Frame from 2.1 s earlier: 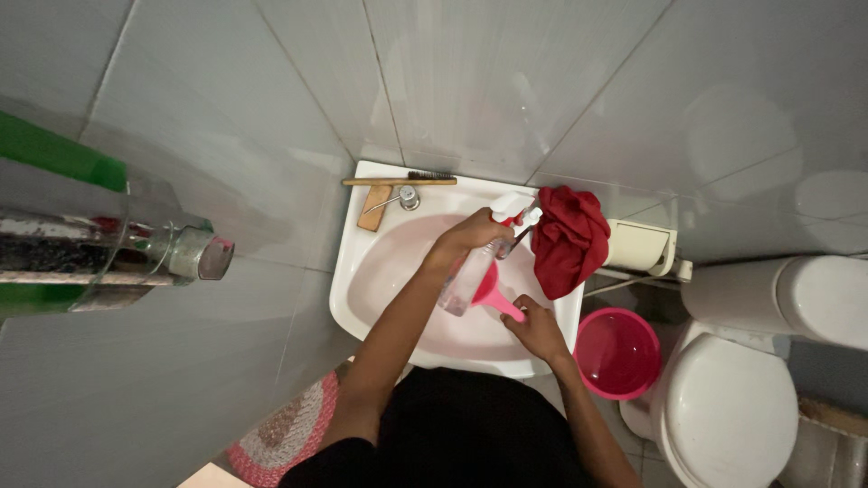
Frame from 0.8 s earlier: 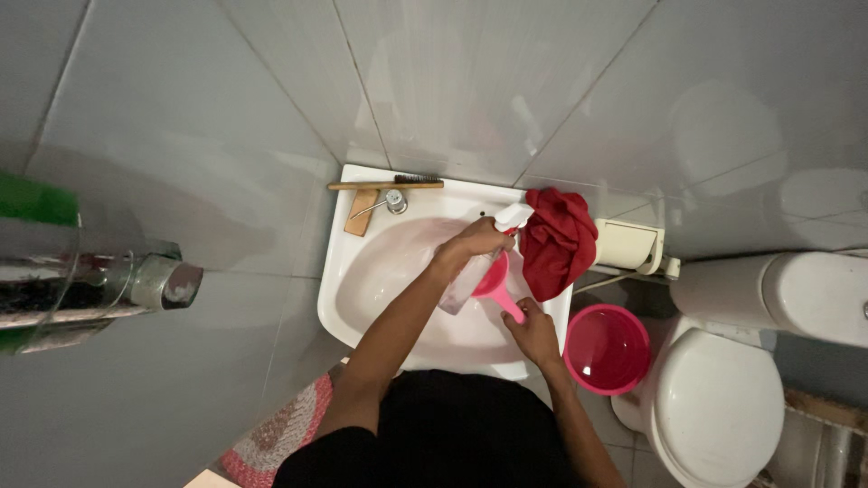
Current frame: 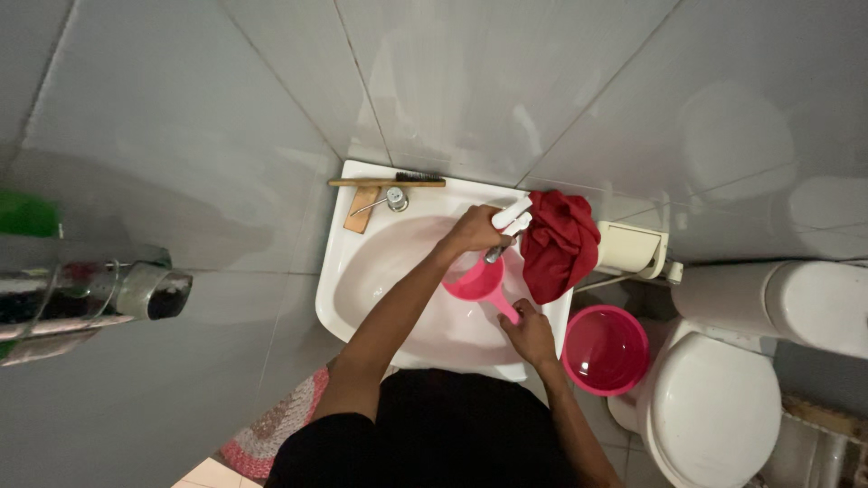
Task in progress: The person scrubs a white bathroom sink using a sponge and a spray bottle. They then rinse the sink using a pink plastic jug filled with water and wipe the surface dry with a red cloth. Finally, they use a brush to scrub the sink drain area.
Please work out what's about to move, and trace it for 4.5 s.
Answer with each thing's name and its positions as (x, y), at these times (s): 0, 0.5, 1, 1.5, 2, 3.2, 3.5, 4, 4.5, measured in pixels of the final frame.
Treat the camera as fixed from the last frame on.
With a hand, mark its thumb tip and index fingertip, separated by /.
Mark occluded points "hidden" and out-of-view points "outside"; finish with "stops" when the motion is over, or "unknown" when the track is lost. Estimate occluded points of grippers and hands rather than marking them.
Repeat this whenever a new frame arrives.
spray bottle with white trigger head: (491, 230) (476, 231) (472, 228) (469, 225) (467, 239) (473, 237) (470, 238) (410, 254) (377, 291)
left hand: (512, 244)/(509, 228) (509, 245)/(520, 222) (507, 237)/(519, 209) (506, 240)/(503, 232) (506, 239)/(504, 233) (508, 251)/(505, 244) (498, 253)/(502, 240) (427, 258)/(423, 246) (396, 284)/(374, 260)
right hand: (502, 320)/(516, 312) (500, 321)/(514, 313) (503, 324)/(516, 315) (506, 326)/(517, 321) (508, 326)/(520, 318) (502, 320)/(513, 318) (501, 322)/(511, 321) (495, 324)/(503, 327) (491, 329)/(497, 336)

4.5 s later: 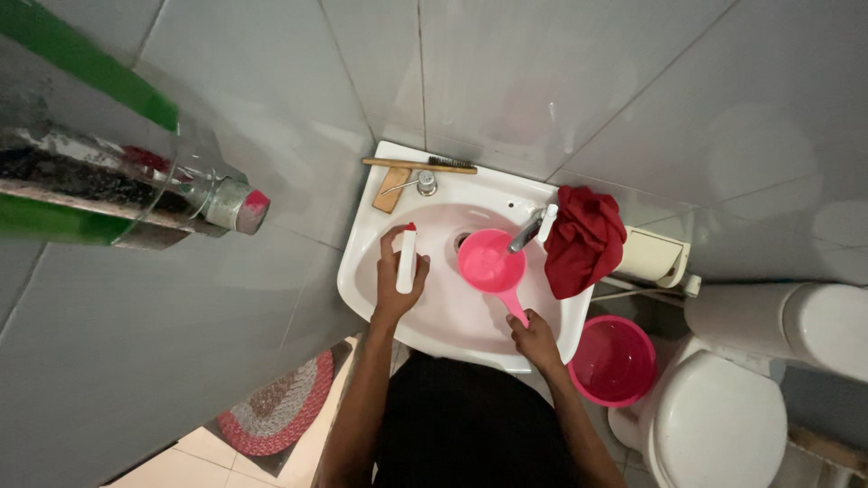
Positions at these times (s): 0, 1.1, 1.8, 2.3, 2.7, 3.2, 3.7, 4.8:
spray bottle with white trigger head: (406, 262) (418, 273) (419, 276) (414, 271) (412, 271) (409, 272) (408, 275) (365, 288)
pink plastic jug with handle: (494, 264) (485, 262) (482, 258) (477, 254) (479, 259) (479, 259) (479, 259) (439, 251)
left hand: (424, 257)/(406, 232) (439, 266)/(429, 246) (438, 272)/(431, 251) (433, 269)/(429, 251) (431, 270)/(428, 250) (430, 268)/(424, 249) (429, 272)/(426, 253) (389, 274)/(381, 255)
right hand: (508, 315)/(513, 324) (498, 308)/(503, 317) (493, 308)/(499, 312) (493, 302)/(502, 306) (540, 260)/(539, 232) (545, 241)/(541, 229) (530, 231)/(534, 222) (442, 280)/(450, 284)

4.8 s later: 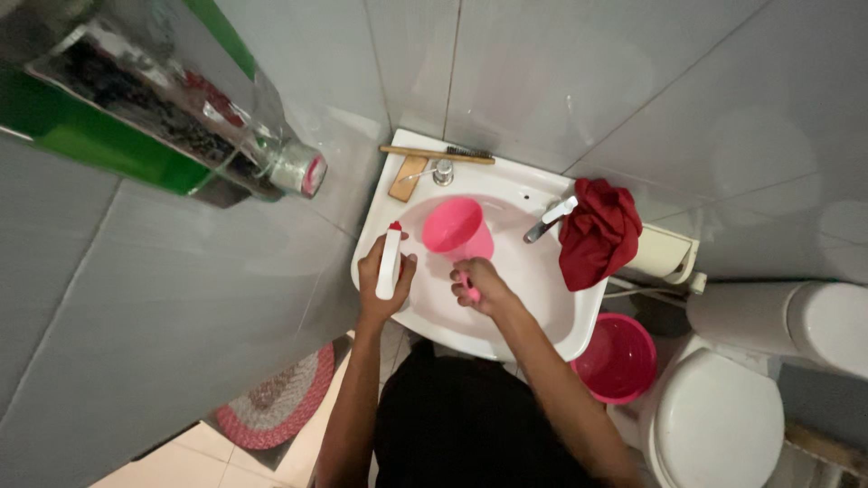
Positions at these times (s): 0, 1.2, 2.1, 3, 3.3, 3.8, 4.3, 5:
spray bottle with white trigger head: (389, 264) (383, 271) (369, 266) (374, 263) (392, 259) (395, 259) (400, 259) (406, 264)
pink plastic jug with handle: (458, 235) (472, 240) (483, 175) (478, 183) (515, 175) (523, 206) (520, 213) (608, 229)
left hand: (413, 252)/(406, 233) (406, 260)/(399, 239) (394, 255)/(384, 235) (398, 252)/(390, 233) (416, 250)/(409, 230) (420, 250)/(414, 230) (424, 250)/(419, 229) (430, 258)/(425, 237)
right hand: (456, 266)/(464, 269) (472, 263)/(477, 267) (467, 246)/(479, 240) (493, 257)/(504, 245) (519, 264)/(532, 251) (554, 297)/(560, 279) (535, 299)/(544, 292) (607, 328)/(611, 313)

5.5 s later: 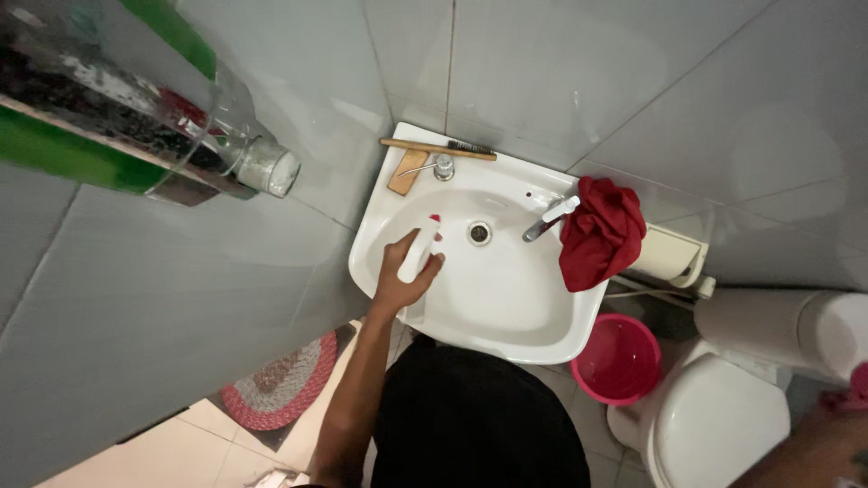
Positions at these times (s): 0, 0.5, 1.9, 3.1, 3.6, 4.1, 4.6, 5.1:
spray bottle with white trigger head: (415, 255) (445, 279) (403, 264) (400, 263) (402, 260) (412, 267) (426, 272) (421, 272)
pink plastic jug with handle: (859, 384) hidden outside stops
red cloth: (601, 230) (601, 230) (601, 230) (472, 286) (466, 300) (486, 298) (468, 300) (482, 304)
left hand: (442, 257)/(439, 241) (469, 273)/(467, 264) (427, 257)/(422, 250) (426, 258)/(424, 245) (427, 258)/(426, 244) (438, 263)/(437, 250) (451, 272)/(454, 259) (447, 271)/(449, 257)

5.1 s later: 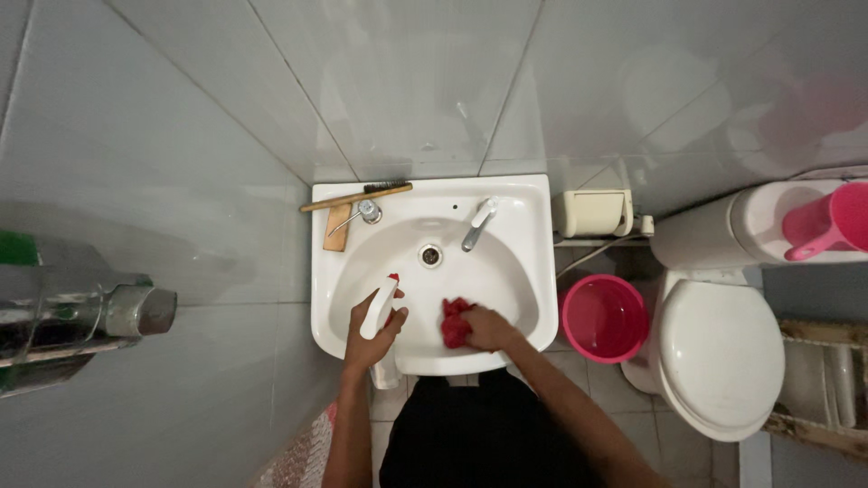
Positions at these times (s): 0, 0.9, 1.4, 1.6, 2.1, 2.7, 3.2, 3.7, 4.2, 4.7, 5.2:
spray bottle with white trigger head: (380, 321) (374, 323) (372, 325) (374, 323) (380, 322) (384, 324) (389, 330) (373, 320) (369, 321) (370, 317) (363, 317)
red cloth: (458, 323) (420, 325) (501, 312) (496, 310) (446, 325) (443, 328) (466, 317) (465, 314) (424, 329) (466, 305) (467, 316)
left hand: (405, 311)/(402, 296) (401, 313)/(397, 299) (398, 313)/(396, 297) (400, 314)/(398, 299) (406, 311)/(404, 294) (414, 313)/(407, 296) (415, 315)/(408, 302) (398, 305)/(392, 293) (391, 304)/(385, 288) (393, 299)/(386, 284) (387, 302)/(379, 286)
right hand: (464, 339)/(460, 330) (432, 337)/(424, 329) (494, 315)/(499, 313) (489, 314)/(494, 318) (455, 340)/(451, 328) (456, 339)/(450, 326) (475, 329)/(472, 317) (473, 330)/(475, 318) (437, 340)/(424, 329) (478, 322)/(475, 312) (476, 327)/(466, 321)

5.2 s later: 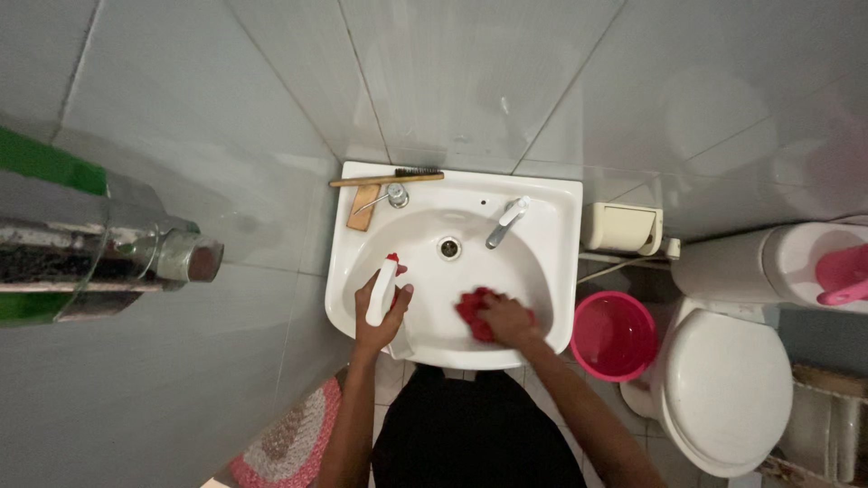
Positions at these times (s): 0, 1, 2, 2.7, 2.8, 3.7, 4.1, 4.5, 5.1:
red cloth: (483, 313) (483, 294) (499, 265) (496, 310) (486, 315) (486, 323) (429, 328) (445, 328) (471, 332)
right hand: (490, 325)/(480, 318) (492, 307)/(489, 303) (505, 273)/(504, 260) (511, 330)/(513, 322) (497, 333)/(494, 317) (506, 336)/(494, 325) (437, 337)/(424, 327) (465, 345)/(452, 337) (509, 360)/(487, 343)

